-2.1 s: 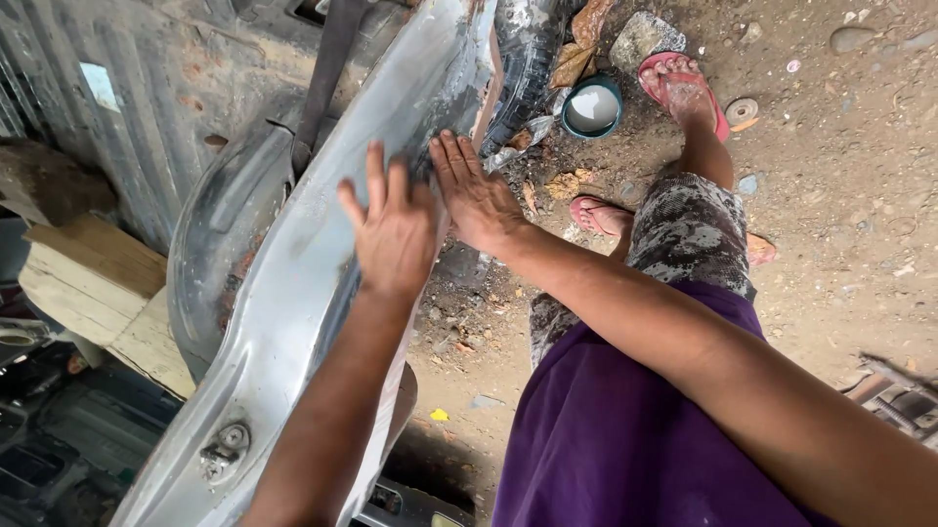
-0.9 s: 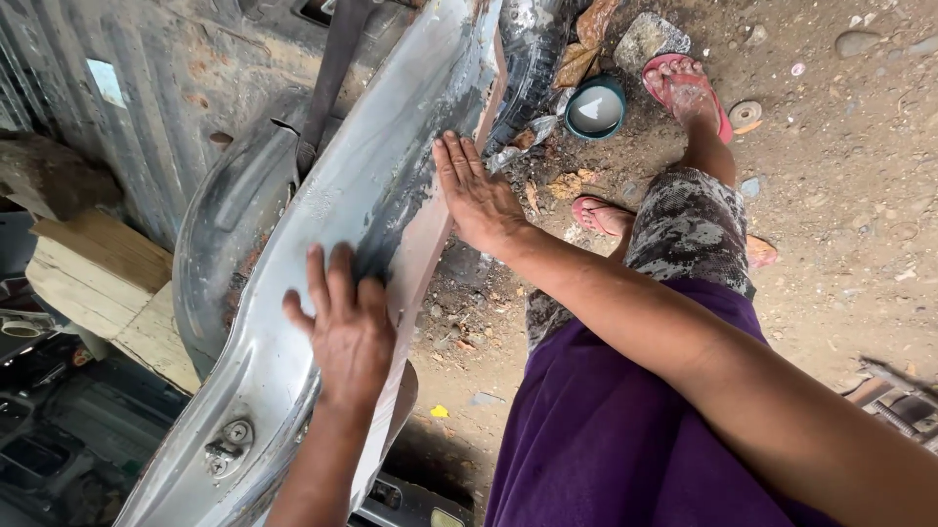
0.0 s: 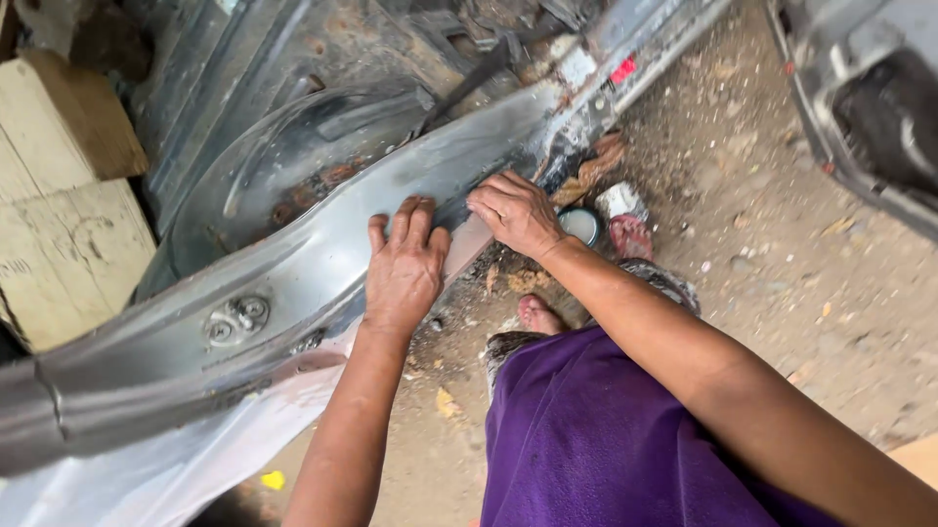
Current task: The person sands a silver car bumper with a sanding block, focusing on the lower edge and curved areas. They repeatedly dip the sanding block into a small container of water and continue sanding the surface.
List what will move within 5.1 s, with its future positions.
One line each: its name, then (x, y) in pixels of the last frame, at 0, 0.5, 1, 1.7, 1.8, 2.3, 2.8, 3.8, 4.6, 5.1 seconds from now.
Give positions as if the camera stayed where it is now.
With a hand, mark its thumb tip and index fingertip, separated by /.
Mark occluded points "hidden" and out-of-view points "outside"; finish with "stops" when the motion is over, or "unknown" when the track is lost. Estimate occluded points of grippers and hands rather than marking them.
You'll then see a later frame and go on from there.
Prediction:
small dark sanding block: (432, 220) hidden hidden hidden hidden hidden hidden hidden (472, 197) hidden
left hand: (440, 239)/(436, 244) (437, 252)/(436, 257) (426, 258)/(423, 264) (437, 261)/(424, 259) (439, 260)/(425, 258) (445, 242)/(443, 246) (468, 219)/(459, 222) (502, 195)/(494, 200) (483, 211)/(475, 219) (486, 205)/(479, 213)
right hand: (472, 203)/(469, 203) (539, 191)/(536, 200) (552, 221)/(549, 216) (465, 232)/(466, 231) (472, 227)/(473, 229) (501, 235)/(501, 235) (526, 172)/(545, 173) (531, 178)/(540, 162) stops

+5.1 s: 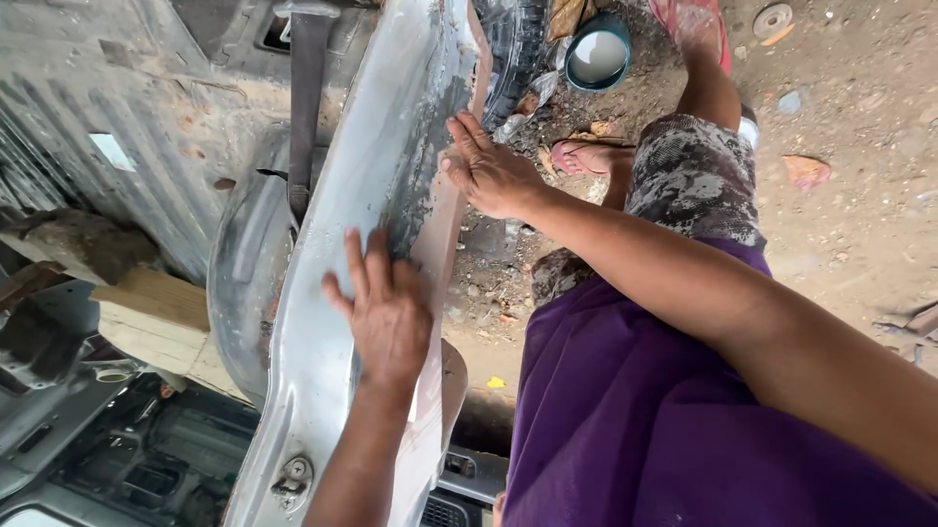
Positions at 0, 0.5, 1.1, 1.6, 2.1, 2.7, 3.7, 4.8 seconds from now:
left hand: (408, 266)/(409, 274) (419, 231)/(419, 238) (421, 233)/(421, 240) (419, 259)/(412, 264) (411, 288)/(410, 298) (421, 240)/(425, 247) (421, 246)/(417, 250) (365, 229)/(344, 242)
right hand: (450, 164)/(451, 122) (449, 163)/(453, 122) (448, 166)/(452, 125) (456, 158)/(462, 113) (456, 162)/(462, 116) (453, 165)/(456, 122) (452, 165)/(460, 120) (469, 182)/(452, 161)

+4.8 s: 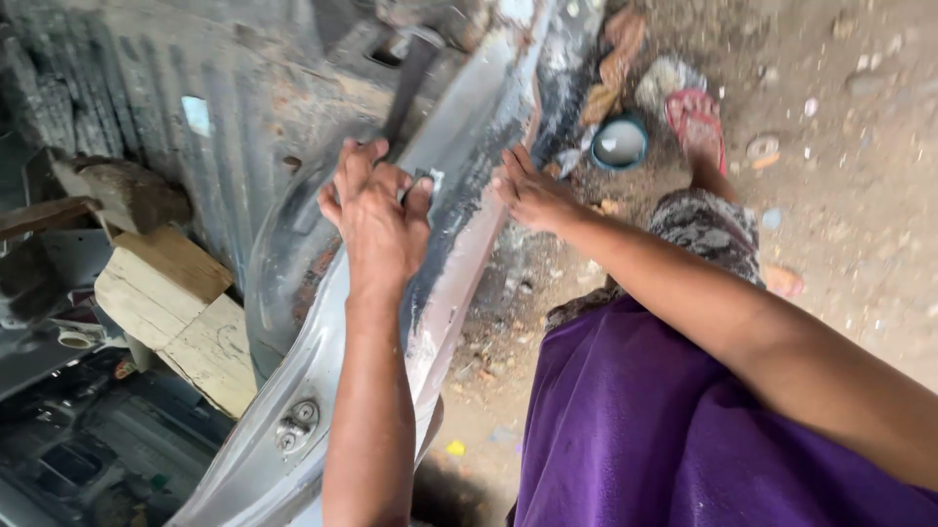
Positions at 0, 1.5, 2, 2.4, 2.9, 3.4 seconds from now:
small dark sanding block: (422, 186) (336, 429) (362, 324) hidden hidden hidden
left hand: (429, 190)/(408, 197) (337, 419)/(338, 436) (388, 326)/(378, 334) (406, 273)/(401, 279) (432, 254)/(424, 255) (434, 260)/(436, 256)
right hand: (507, 196)/(497, 173) (415, 405)/(382, 337) (469, 291)/(441, 239) (478, 275)/(443, 221) (479, 270)/(460, 208) (477, 258)/(466, 199)

